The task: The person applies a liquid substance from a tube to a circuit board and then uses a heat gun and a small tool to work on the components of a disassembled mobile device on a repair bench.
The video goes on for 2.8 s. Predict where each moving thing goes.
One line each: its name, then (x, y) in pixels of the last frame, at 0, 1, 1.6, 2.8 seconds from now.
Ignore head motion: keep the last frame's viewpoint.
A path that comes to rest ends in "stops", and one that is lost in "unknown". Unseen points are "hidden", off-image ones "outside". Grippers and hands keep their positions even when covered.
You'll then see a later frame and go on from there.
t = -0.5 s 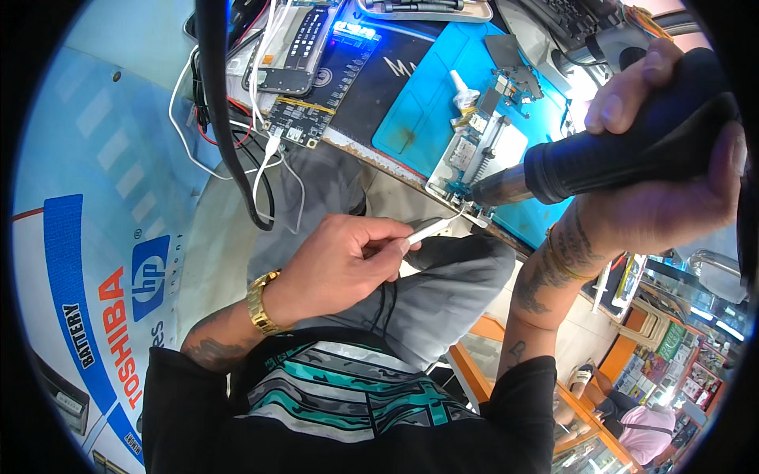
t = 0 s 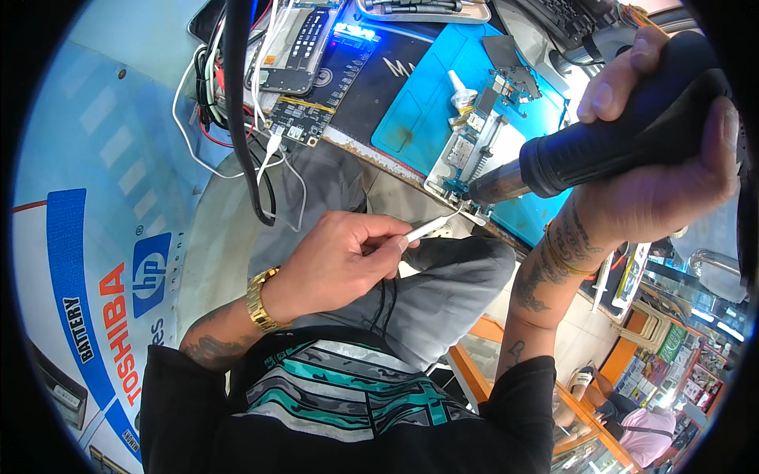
black heat gun: (608, 147) (618, 153) (617, 162) (617, 156)

